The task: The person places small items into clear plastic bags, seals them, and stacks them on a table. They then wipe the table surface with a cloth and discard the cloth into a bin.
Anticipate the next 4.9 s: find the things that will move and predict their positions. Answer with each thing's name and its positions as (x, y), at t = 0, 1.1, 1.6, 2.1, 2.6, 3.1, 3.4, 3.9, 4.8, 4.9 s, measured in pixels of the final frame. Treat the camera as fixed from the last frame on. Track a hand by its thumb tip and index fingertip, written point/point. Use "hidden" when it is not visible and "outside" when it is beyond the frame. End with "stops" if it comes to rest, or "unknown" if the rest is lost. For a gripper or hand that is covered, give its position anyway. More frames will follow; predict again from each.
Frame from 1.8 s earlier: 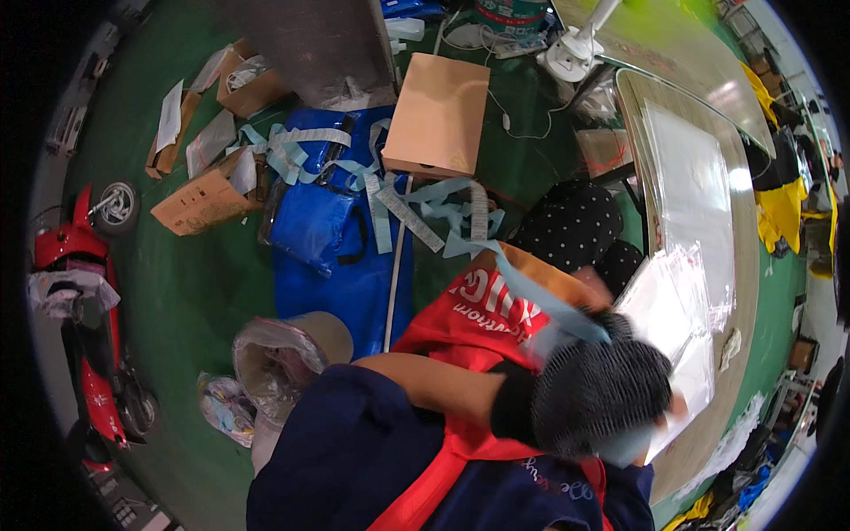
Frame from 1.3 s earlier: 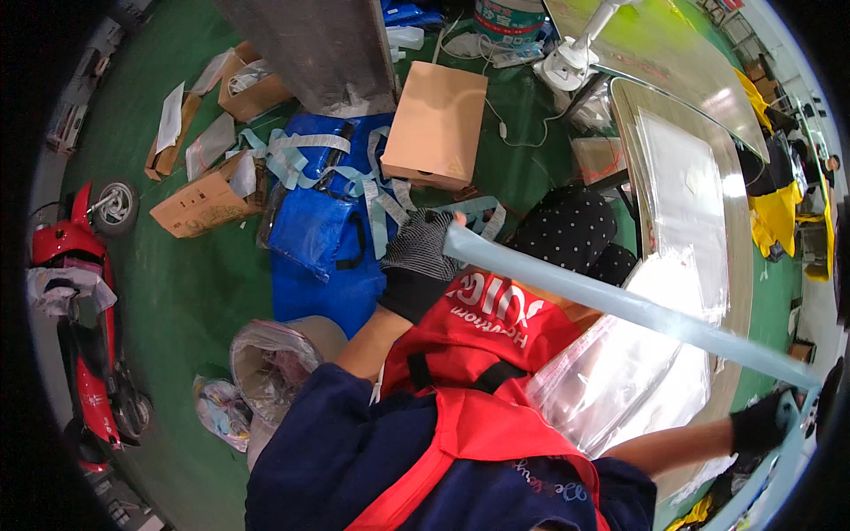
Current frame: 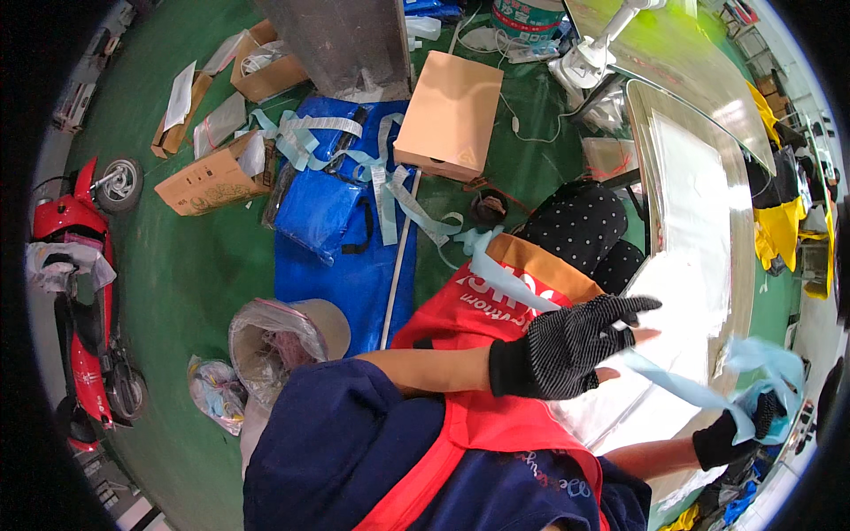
long light blue backing strip: (744, 376) (539, 293) (532, 309) (490, 249) (512, 320) (284, 307) (279, 345) (302, 351) (284, 362) (286, 360)
small white sticker scrap: hidden hidden hidden hidden hidden hidden (424, 341) (474, 303) (509, 320) (513, 318)
left hand: (615, 368)/(642, 337) (548, 358)/(546, 307) (531, 330)/(537, 317) (495, 254)/(496, 234) (529, 343)/(533, 305) (292, 330)/(285, 317) (273, 347)/(258, 334) (307, 353)/(292, 338) (356, 339)/(359, 333) (361, 341)/(365, 338)
right hand: (748, 413)/(763, 405) (517, 316)/(515, 307) (531, 341)/(546, 315) (522, 342)/(546, 270) (546, 275)/(547, 255) (395, 388)/(365, 363) (418, 341)/(411, 321) (472, 296)/(466, 296) (505, 317)/(497, 308) (511, 317)/(501, 308)

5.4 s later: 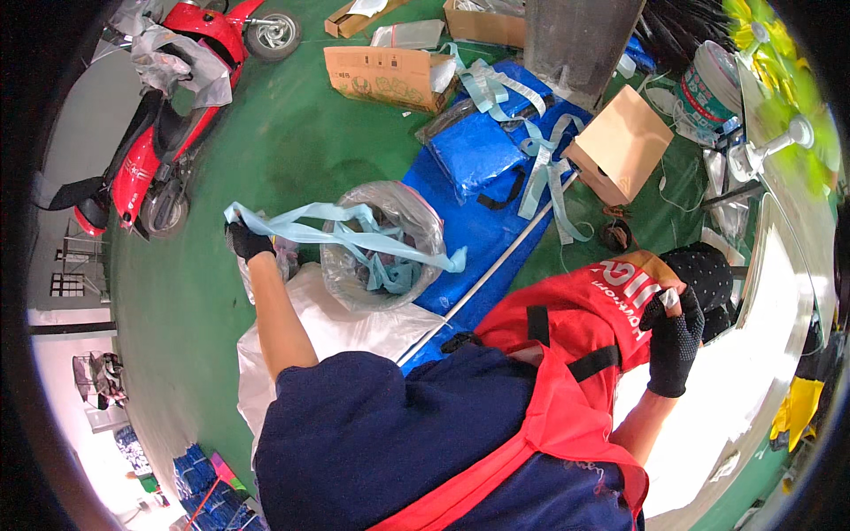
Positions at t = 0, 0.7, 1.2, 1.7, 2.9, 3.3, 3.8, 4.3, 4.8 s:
long light blue backing strip: (348, 236) (382, 249) (374, 250) (382, 244) stops
small white sticker scrap: (669, 300) (661, 304) (656, 294) (657, 296) hidden (593, 296) (592, 301) (592, 295) (588, 291)
left hand: (264, 215)/(264, 216) (389, 278)/(387, 271) (355, 232)/(347, 231) (363, 251)/(358, 244) (573, 315)/(589, 302) (579, 304)/(588, 290) (576, 312)/(588, 295) (571, 303)/(588, 289) (565, 299)/(581, 287)
right hand: (675, 292)/(662, 289) (668, 296)/(654, 295) (662, 290)/(651, 287) (665, 305)/(653, 309) (584, 303)/(596, 265) (597, 289)/(597, 265) (596, 294)/(588, 270) (593, 291)/(593, 267) (596, 289)/(582, 274)

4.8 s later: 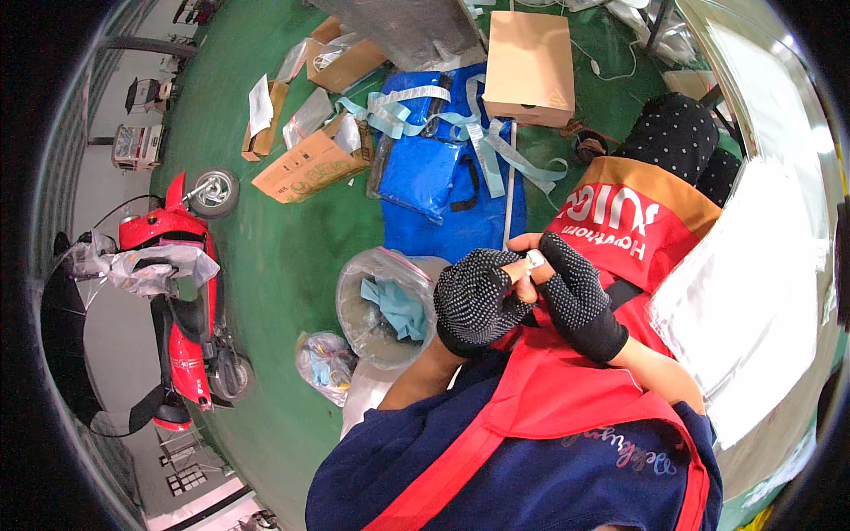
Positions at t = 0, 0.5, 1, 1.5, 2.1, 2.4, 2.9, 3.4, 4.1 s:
small white sticker scrap: (534, 260) (534, 259) hidden hidden (599, 187) (602, 195) (608, 210) hidden hidden
left hand: (523, 278)/(522, 261) (523, 262)/(522, 251) (556, 251)/(555, 232) (602, 236)/(609, 226) (596, 192)/(597, 194) (608, 195)/(614, 218) (602, 209)/(612, 213) (547, 271)/(547, 269) (391, 300)/(385, 295)
right hand: (533, 258)/(517, 247) (543, 254)/(543, 251) (564, 243)/(566, 234) (609, 214)/(627, 187) (607, 206)/(603, 168) (609, 189)/(607, 186) (598, 222)/(598, 181) (591, 239)/(564, 272) (571, 244)/(555, 263)

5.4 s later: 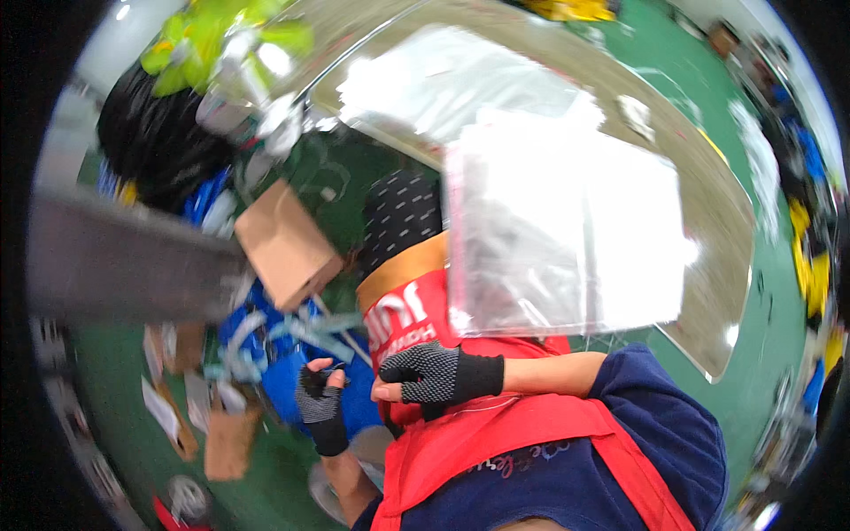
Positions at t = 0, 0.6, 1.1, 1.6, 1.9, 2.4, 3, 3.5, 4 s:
stack of clear plastic bags: (564, 228) (576, 231) (581, 236) (594, 240) (630, 252) (607, 249) (588, 239) stops
stack of clear plastic bags: (458, 82) (458, 82) (458, 82) (458, 82) (458, 82) (458, 82) (472, 129) (479, 121) (628, 102)
left hand: (341, 373)/(328, 361) (476, 232)/(463, 203) (505, 213)/(494, 207) (514, 282)/(507, 285) (540, 197)/(539, 180) (613, 198)/(595, 152) (398, 107)/(361, 98) (394, 94)/(381, 81) outside
right hand: (380, 397)/(387, 397) (663, 221)/(681, 231) (657, 227)/(672, 213) (678, 222)/(681, 213) (692, 306)/(712, 310) (625, 310)/(613, 304) (608, 151)/(616, 131) (534, 100)/(538, 90) (695, 175)/(687, 160)

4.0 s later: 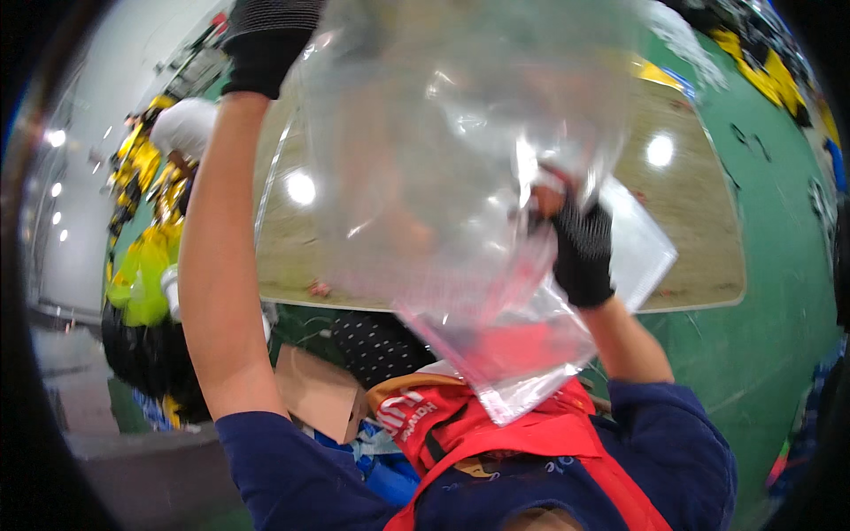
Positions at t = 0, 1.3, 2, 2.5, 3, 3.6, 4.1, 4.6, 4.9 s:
stack of clear plastic bags: (551, 312) (551, 312) (551, 282) (513, 280) (332, 209) (333, 228) (350, 221) (342, 218) (342, 218)
stack of clear plastic bags: (458, 146) (553, 283) (550, 277) (511, 274) (335, 204) (336, 226) (349, 220) (342, 216) (342, 216)
crumpled white cloth: (500, 118) (500, 118) (500, 118) (500, 118) (500, 118) (500, 118) (500, 118) (483, 113) (506, 109)
left hand: outside (512, 174)/(511, 171) (523, 213)/(494, 195) (473, 207)/(457, 175) (306, 256)/(299, 266) (326, 293)/(318, 293) (269, 226)/(253, 229) (283, 242)/(253, 237) (394, 362)/(392, 353)
right hand: (551, 191)/(542, 170) (533, 377)/(522, 382) (605, 323)/(594, 325) (593, 303)/(593, 297) (343, 132)/(347, 130) (334, 158)/(333, 118) (423, 184)/(458, 148) (485, 117)/(486, 104) (513, 116)/(514, 106)

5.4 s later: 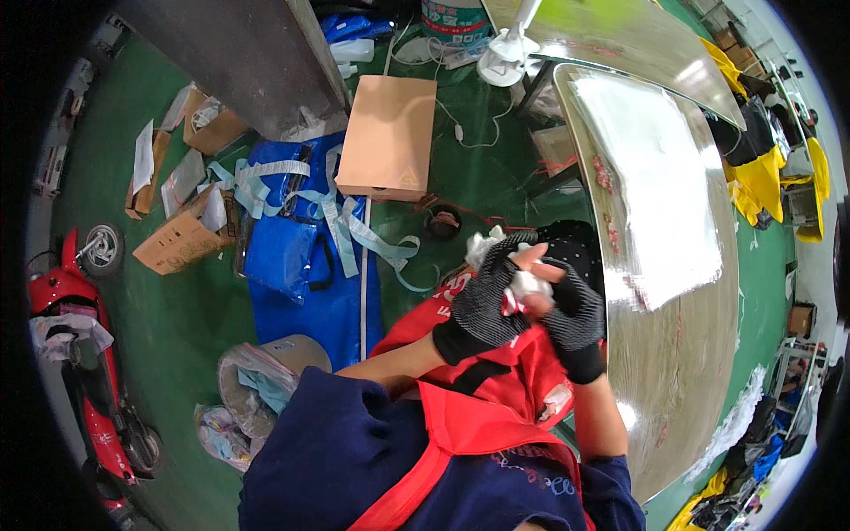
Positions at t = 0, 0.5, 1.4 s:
crumpled white cloth: (511, 269) (429, 215) (438, 220)
left hand: (539, 309)/(537, 248) (440, 222)/(432, 213) (456, 249)/(455, 242)
right hand: (524, 303)/(531, 269) (590, 304)/(581, 294) (649, 340)/(632, 340)

